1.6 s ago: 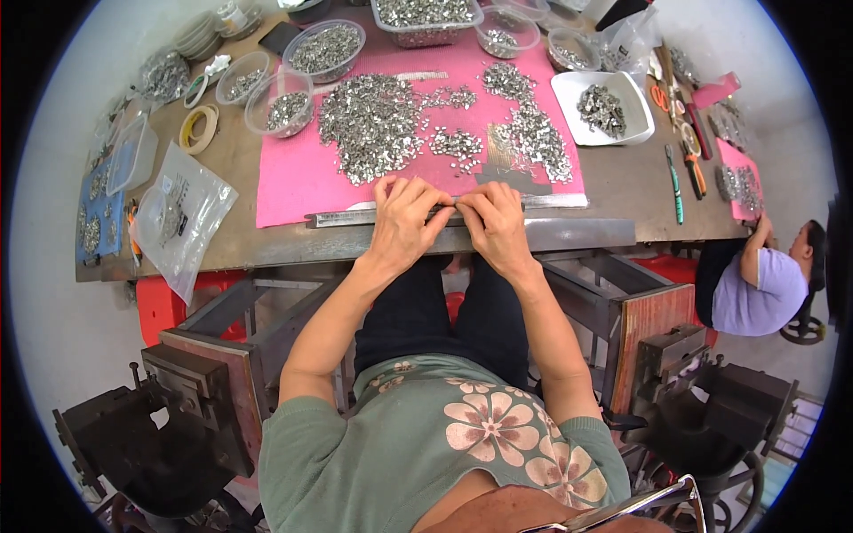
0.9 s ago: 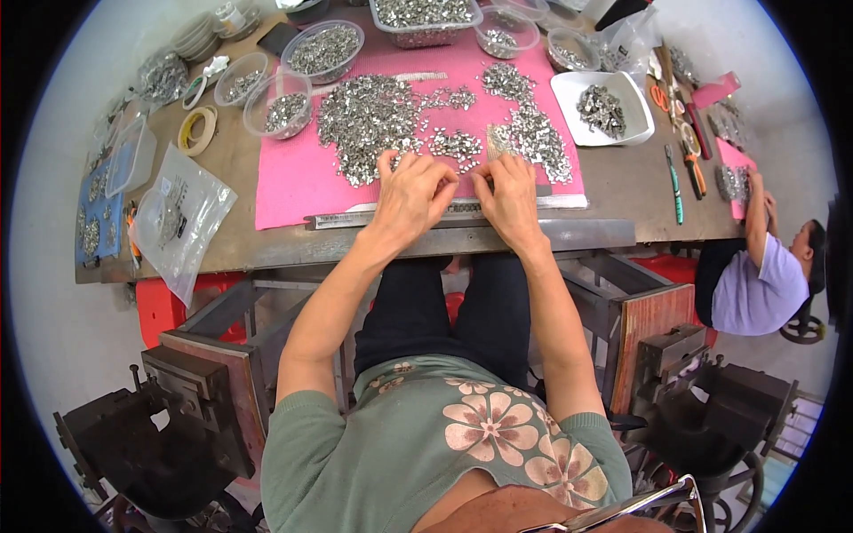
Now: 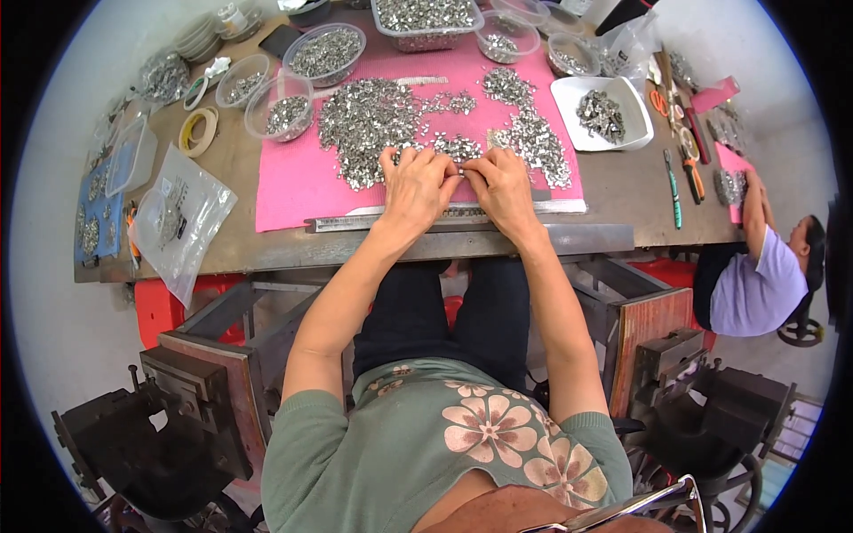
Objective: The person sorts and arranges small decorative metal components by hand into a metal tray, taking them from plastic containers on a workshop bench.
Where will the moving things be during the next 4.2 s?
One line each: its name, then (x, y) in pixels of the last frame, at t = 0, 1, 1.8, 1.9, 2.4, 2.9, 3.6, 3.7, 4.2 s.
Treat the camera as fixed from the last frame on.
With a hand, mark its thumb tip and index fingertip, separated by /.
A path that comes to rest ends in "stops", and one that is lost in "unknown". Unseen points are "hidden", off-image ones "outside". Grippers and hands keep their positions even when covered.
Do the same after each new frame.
narrow silver metal strip tray: (346, 223) (346, 223) (346, 223) (346, 223) (346, 223) (355, 224) (355, 233) (391, 241) (456, 216)
dark slotted metal tray: (456, 216) (456, 216) (456, 216) (456, 216) (471, 219) (456, 221) (458, 222) (459, 221) (479, 226)
left hand: (456, 177)/(448, 173) (462, 209)/(459, 206) (475, 210)/(469, 196) (470, 207)/(466, 196) (461, 210)/(454, 199) (380, 223)/(370, 209) (352, 247)/(341, 214) (405, 255)/(408, 221) (457, 227)/(463, 202)
right hand: (468, 173)/(467, 166) (486, 208)/(487, 201) (483, 174)/(483, 167) (479, 171)/(481, 166) (490, 205)/(491, 201) (487, 208)/(487, 203) (491, 205)/(491, 198) (495, 202)/(497, 194) (513, 231)/(509, 220)

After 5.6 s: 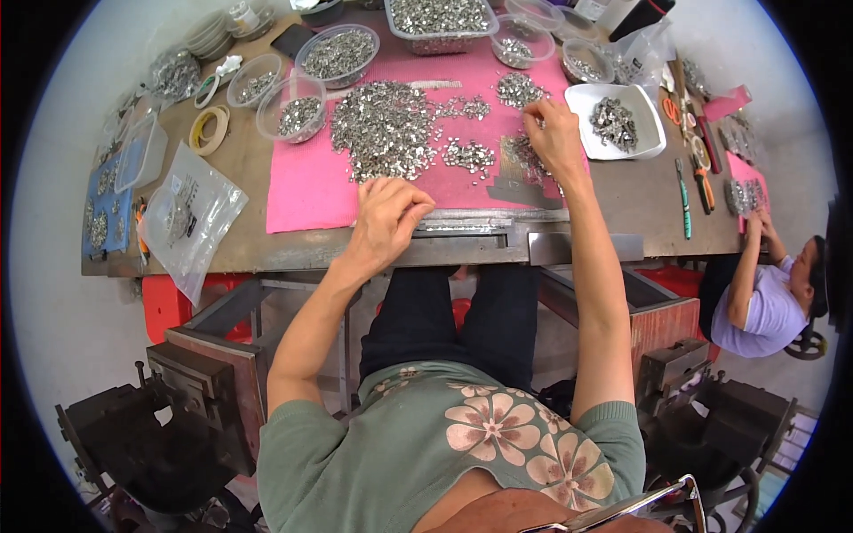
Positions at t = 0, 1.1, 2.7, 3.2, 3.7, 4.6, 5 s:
left hand: (426, 208)/(426, 206) (431, 229)/(430, 224) (431, 234)/(426, 213) (431, 234)/(428, 212) unknown
right hand: (525, 117)/(527, 113) (492, 194)/(491, 188) (489, 195)/(492, 190) (504, 222)/(509, 219) (503, 224)/(509, 219) (504, 232)/(504, 225) (512, 228)/(513, 215)

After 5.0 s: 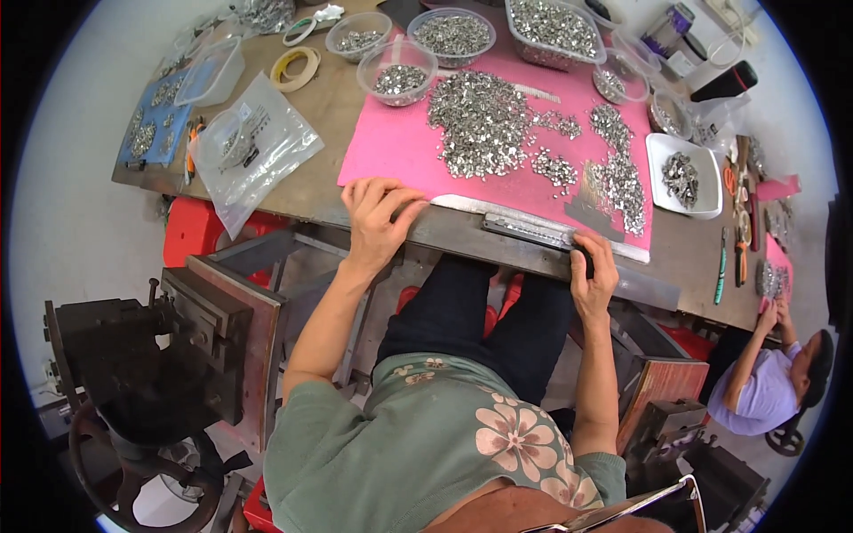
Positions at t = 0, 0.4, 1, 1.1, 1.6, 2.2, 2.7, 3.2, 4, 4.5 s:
narrow silver metal strip tray: (528, 229) (528, 228) (533, 227) (531, 229) (529, 231) (529, 231) (529, 231) (529, 231) (529, 231) (562, 240)
dark slotted metal tray: (528, 237) (530, 238) (542, 239) (546, 241) (577, 244) stops
left hand: (421, 204)/(417, 195) (430, 196)/(427, 187) (426, 192)/(424, 177) (422, 193)/(421, 176) (524, 158)/(541, 133) (551, 127)/(552, 119) (558, 132)/(554, 130) (534, 197)/(535, 193) (550, 230)/(549, 226) (552, 240)/(554, 235)
right hand: (574, 248)/(578, 236) (575, 247)/(579, 237) (576, 247)/(581, 236) (573, 247)/(578, 237) (574, 167)/(573, 153) (567, 133)/(568, 130) (572, 186)/(575, 184) (571, 214)/(572, 207) (585, 214)/(587, 207) (589, 227)/(593, 224)

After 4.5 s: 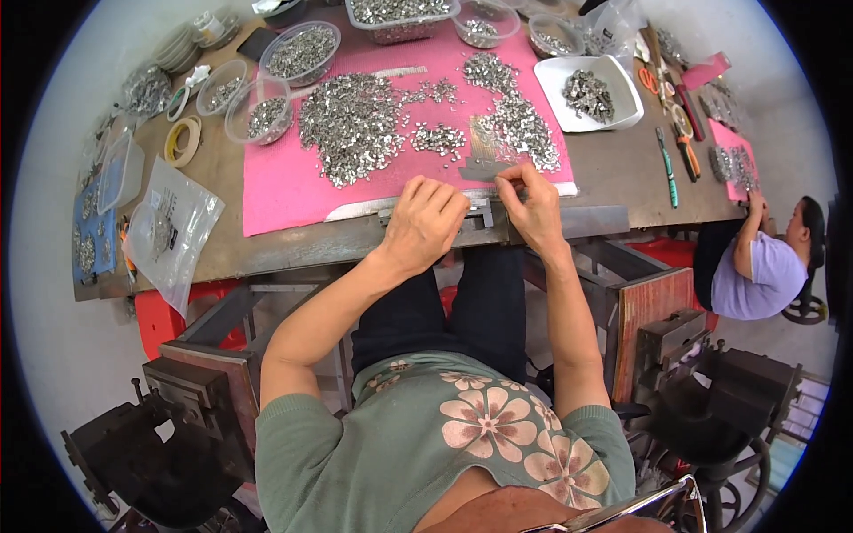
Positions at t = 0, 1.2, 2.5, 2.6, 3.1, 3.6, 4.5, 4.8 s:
narrow silver metal strip tray: (467, 208) (450, 210) (450, 210) (450, 210) (450, 210) (451, 209) (462, 207) (454, 206)
dark slotted metal tray: (471, 220) (471, 220) (471, 220) (471, 220) (471, 220) (452, 218) (465, 218) (464, 217)
left hand: (462, 211)/(461, 205) (472, 164)/(475, 157) (466, 174)/(463, 171) (461, 174)/(458, 170) (458, 183)/(455, 179) (448, 199)/(447, 196) (451, 216)/(448, 211) (458, 207)/(451, 201)
right hand: (499, 182)/(502, 178) (477, 211)/(477, 197) (475, 206)/(480, 201) (474, 205)/(479, 201) (474, 210)/(474, 204) (474, 211)/(474, 203) (496, 193)/(496, 188) (496, 169)/(499, 161)

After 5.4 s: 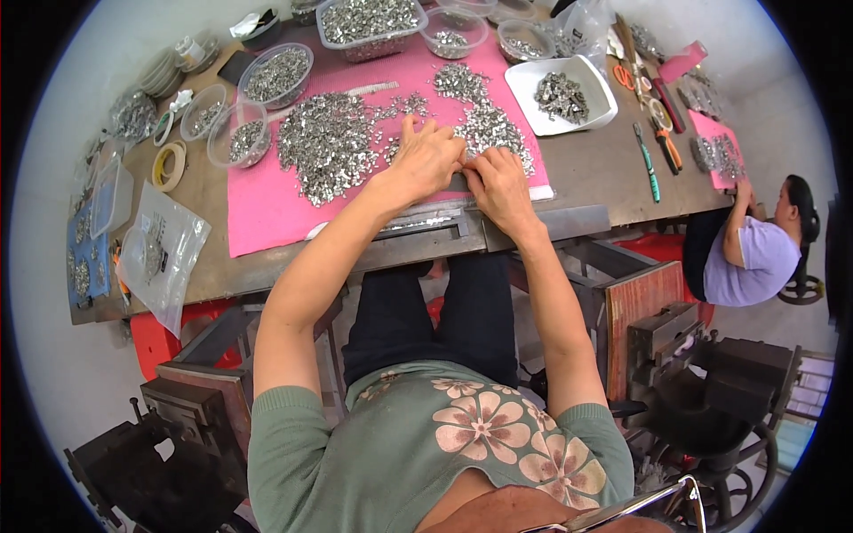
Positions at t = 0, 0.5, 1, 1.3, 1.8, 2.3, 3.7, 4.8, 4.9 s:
narrow silver metal strip tray: (418, 221) (418, 221) (418, 221) (418, 221) (418, 221) (418, 221) (434, 215) stops
dark slotted metal tray: (422, 231) (422, 231) (422, 231) (422, 231) (418, 229) (421, 230) (435, 226) stops
left hand: (455, 167)/(454, 161) (453, 170)/(461, 159) (439, 163)/(437, 157) (450, 167)/(450, 162) (457, 167)/(460, 163) (456, 170)/(456, 164) (426, 218)/(424, 212) stops
right hand: (469, 171)/(471, 166) (456, 212)/(460, 208) (446, 217)/(447, 213) (442, 223)/(441, 218) (463, 210)/(461, 201) (469, 203)/(466, 195) (460, 206)/(460, 199) stops

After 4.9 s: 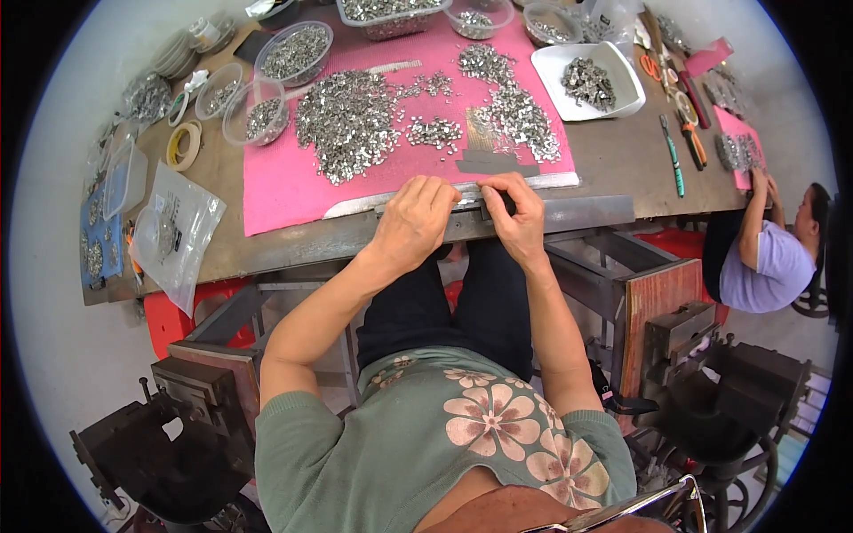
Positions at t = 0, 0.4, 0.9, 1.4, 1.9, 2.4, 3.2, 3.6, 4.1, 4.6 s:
narrow silver metal strip tray: (462, 199) (448, 201) (422, 206) (422, 206) (422, 206) (422, 206) (422, 206) (422, 206) (422, 206) (410, 207)
dark slotted metal tray: (462, 208) (461, 207) (425, 213) (425, 213) (425, 213) (425, 213) (425, 213) (425, 213) (425, 213) (410, 216)
left hand: (446, 205)/(450, 198) (449, 207)/(448, 195) (361, 106)/(357, 91) (352, 90)/(351, 87) (406, 154)/(408, 147) (397, 171)/(389, 166) (392, 171)/(387, 167) (396, 194)/(395, 191) (407, 210)/(404, 202) (403, 208)/(402, 198)
right hand: (486, 188)/(485, 184) (483, 184)/(481, 179) (393, 101)/(390, 90) (376, 96)/(377, 92) (427, 163)/(427, 158) (429, 169)/(426, 163) (410, 161)/(416, 152) (441, 171)/(444, 166) (442, 188)/(443, 181) (427, 208)/(427, 200)

